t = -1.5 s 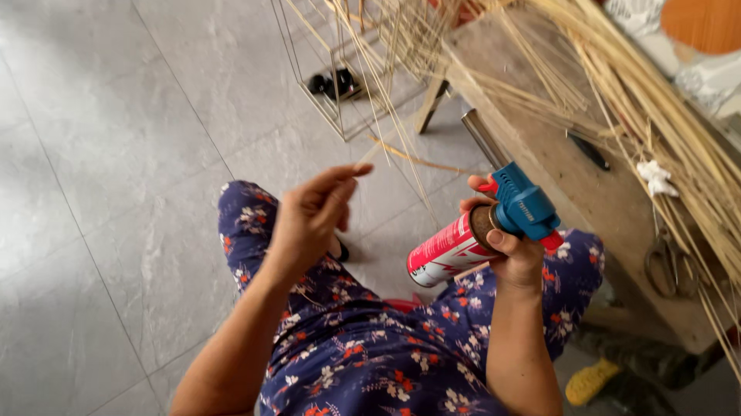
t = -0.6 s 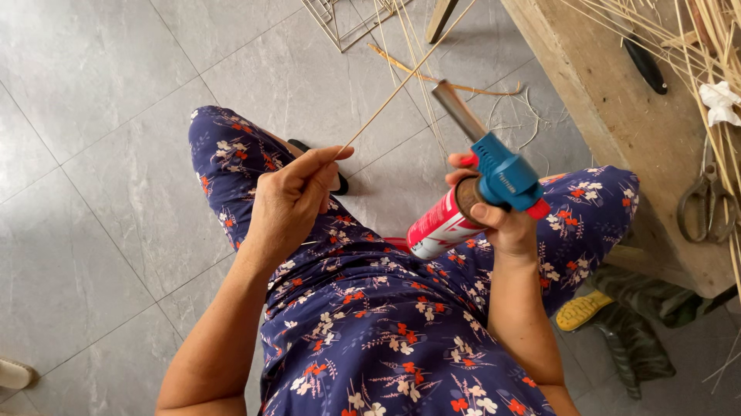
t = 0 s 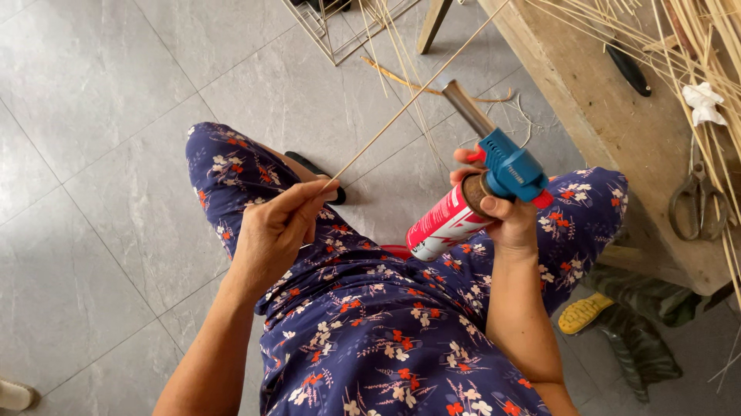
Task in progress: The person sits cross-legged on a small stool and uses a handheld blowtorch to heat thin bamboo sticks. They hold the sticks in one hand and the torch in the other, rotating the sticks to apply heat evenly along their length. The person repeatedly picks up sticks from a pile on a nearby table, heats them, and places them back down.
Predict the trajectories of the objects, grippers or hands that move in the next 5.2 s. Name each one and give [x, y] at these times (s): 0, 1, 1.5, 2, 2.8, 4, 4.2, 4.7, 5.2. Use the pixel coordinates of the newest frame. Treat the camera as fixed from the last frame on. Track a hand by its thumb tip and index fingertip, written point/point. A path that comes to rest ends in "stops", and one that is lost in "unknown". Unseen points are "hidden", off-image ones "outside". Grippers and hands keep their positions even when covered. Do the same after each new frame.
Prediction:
blowtorch with blue head and red-white canister: [483, 192] [488, 164] [462, 168] [440, 176] [461, 192] [494, 182] [499, 179] [512, 172] [500, 176]
thin bamboo stick: [419, 91] [436, 160] [433, 160] [449, 148] [422, 86] [414, 96] [424, 100] [418, 112] [445, 157]
left hand: [320, 198]/[333, 180] [295, 255]/[315, 232] [319, 262]/[309, 183] [371, 216]/[374, 189] [305, 174]/[309, 169] [291, 188]/[298, 184] [284, 194]/[291, 192] [270, 211]/[276, 207] [275, 242]/[283, 239]
right hand: [485, 201]/[477, 150] [501, 170]/[486, 113] [465, 180]/[460, 123] [438, 194]/[428, 136] [460, 210]/[447, 161] [498, 190]/[492, 141] [505, 188]/[499, 141] [521, 178]/[522, 128] [506, 184]/[501, 125]

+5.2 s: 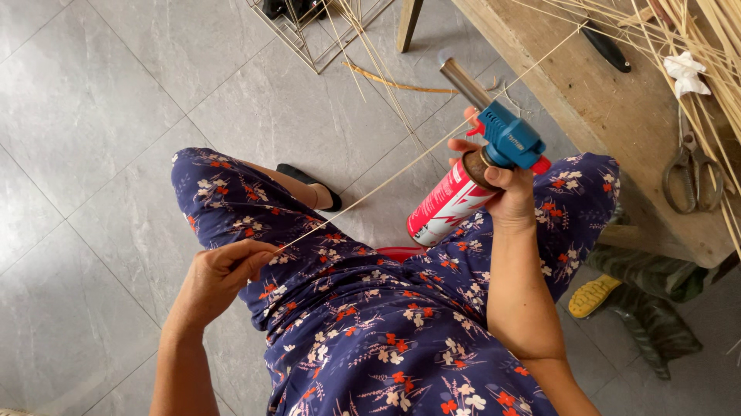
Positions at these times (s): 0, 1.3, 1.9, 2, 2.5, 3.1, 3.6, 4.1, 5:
blowtorch with blue head and red-white canister: [482, 165] [466, 179] [468, 179] [476, 177] [487, 168] [487, 164] [469, 179] [475, 175] [482, 158]
thin bamboo stick: [428, 151] [310, 190] [289, 206] [290, 205] [288, 211] [285, 213] [281, 211] [281, 215] [276, 217]
left hand: [268, 254]/[276, 250] [325, 180]/[332, 169] [306, 189]/[314, 176] [306, 193]/[313, 180] [297, 203]/[304, 192] [299, 208]/[306, 196] [292, 206]/[300, 195] stops
right hand: [487, 172]/[479, 113] [468, 191]/[456, 137] [471, 188]/[457, 142] [480, 184]/[467, 136] [491, 177]/[484, 129] [492, 171]/[485, 122] [477, 189]/[459, 146] [481, 182]/[467, 136] [486, 161]/[483, 119]

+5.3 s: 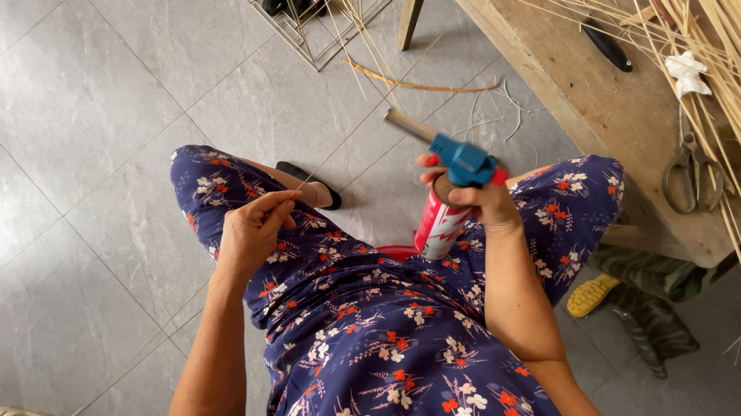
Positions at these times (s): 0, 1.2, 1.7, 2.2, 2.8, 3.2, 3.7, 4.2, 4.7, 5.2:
blowtorch with blue head and red-white canister: [449, 185] [470, 164] [472, 170] [485, 175] [445, 188] [441, 182] [465, 167] [494, 158] [455, 171] [432, 180]
thin bamboo stick: [272, 216] [280, 154] [179, 107] [221, 125] [255, 139] [273, 153] [260, 173] [249, 199] [346, 209] [361, 206]
left hand: [289, 202]/[297, 192] [285, 153]/[297, 138] outside unknown
right hand: [455, 195]/[436, 155] [470, 165]/[470, 124] [475, 173]/[470, 131] [487, 180]/[482, 138] [448, 200]/[432, 158] [441, 191]/[425, 148] [468, 172]/[463, 126] [502, 156]/[504, 114] [456, 178]/[447, 127] [436, 195]/[422, 139]

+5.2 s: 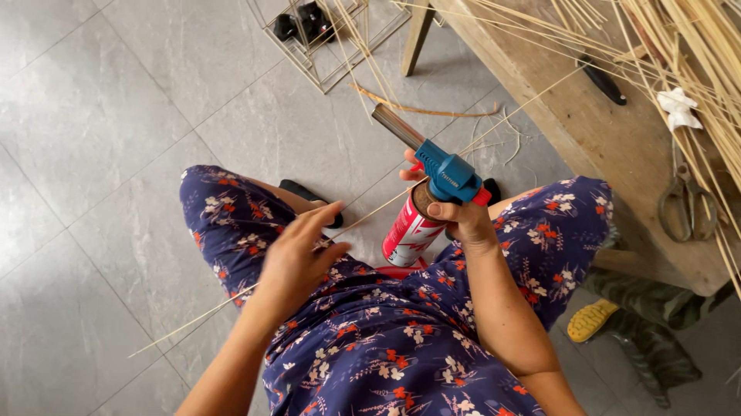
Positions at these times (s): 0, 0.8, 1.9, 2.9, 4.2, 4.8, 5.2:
blowtorch with blue head and red-white canister: [430, 195] [463, 198] [456, 200] [452, 202] [467, 181] [453, 188] [447, 198]
thin bamboo stick: [361, 220] [321, 190] [319, 196] [319, 191] [315, 205] [313, 183] [356, 200]
left hand: [340, 246]/[333, 208] [309, 204]/[317, 194] [290, 234]/[297, 224] [324, 188]/[334, 180] [307, 215]/[311, 209] [311, 187]/[313, 180] [362, 198]/[365, 186]
right hand: [433, 209]/[420, 156] [463, 209]/[457, 160] [456, 214]/[442, 172] [451, 214]/[437, 172] [466, 189]/[467, 138] [445, 190]/[443, 149] [450, 210]/[435, 159]

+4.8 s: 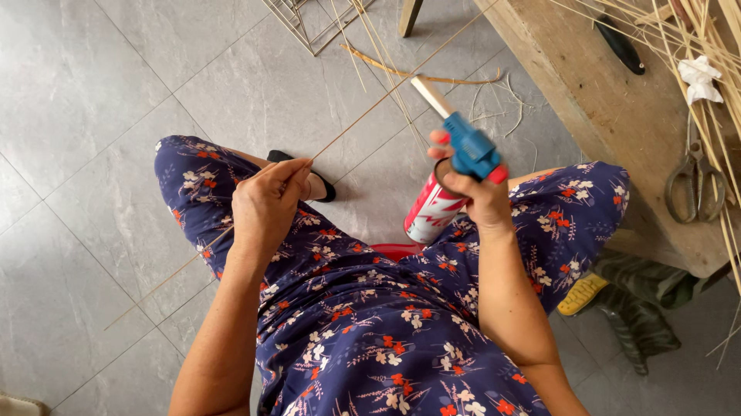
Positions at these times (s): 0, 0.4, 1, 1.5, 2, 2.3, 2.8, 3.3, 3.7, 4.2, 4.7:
blowtorch with blue head and red-white canister: [456, 172] [449, 183] [467, 174] [446, 171] [434, 181] [463, 160] [415, 202] [467, 167] [474, 169] [474, 164] [475, 155]
thin bamboo stick: [307, 163] [353, 183] [366, 116] [348, 112] [402, 137] [411, 143] [369, 77] [315, 59] outside outside outside
left hand: [304, 168]/[307, 160] [360, 181]/[363, 168] [300, 176]/[304, 168] [307, 157]/[311, 151] [360, 174]/[367, 162] [314, 203]/[324, 189] [290, 170]/[298, 165] [263, 180]/[277, 170] [185, 91]/[200, 73] [273, 69]/[281, 57] [350, 101]/[352, 94]
right hand: [448, 174]/[446, 130] [452, 196]/[437, 140] [462, 182]/[463, 120] [442, 177]/[440, 126] [433, 192]/[421, 134] [460, 169]/[458, 106] [421, 221]/[400, 174] [464, 168]/[465, 121] [475, 177]/[477, 128] [473, 167]/[475, 122] [473, 158]/[479, 115]

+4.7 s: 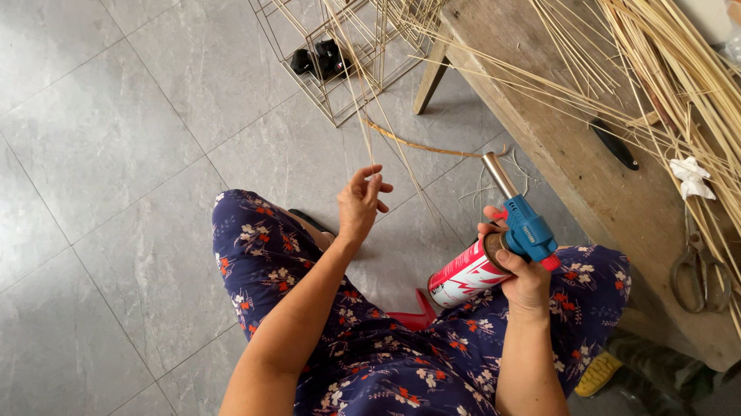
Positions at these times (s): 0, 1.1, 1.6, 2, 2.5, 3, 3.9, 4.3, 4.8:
blowtorch with blue head and red-white canister: [500, 245] [498, 223] [510, 228] [506, 234] [502, 239] [479, 251] [454, 258] [443, 274] [458, 265]
thin bamboo stick: hidden hidden [594, 98] [590, 49] [450, 18] [404, 135] [405, 131] [393, 144] [395, 145]
left hand: [378, 175]/[380, 167] [465, 70]/[473, 53] [507, 36]/[503, 34] outside outside [315, 193]/[326, 181] [346, 235]/[352, 225] [335, 243]/[341, 233] [349, 245]/[359, 223]
right hand: [499, 249]/[503, 205] [481, 232]/[500, 196] [490, 233]/[511, 195] [488, 235]/[504, 205] [486, 240]/[497, 216] [464, 262]/[470, 231] [448, 275]/[444, 236] [443, 296]/[430, 262] [457, 280]/[447, 235]

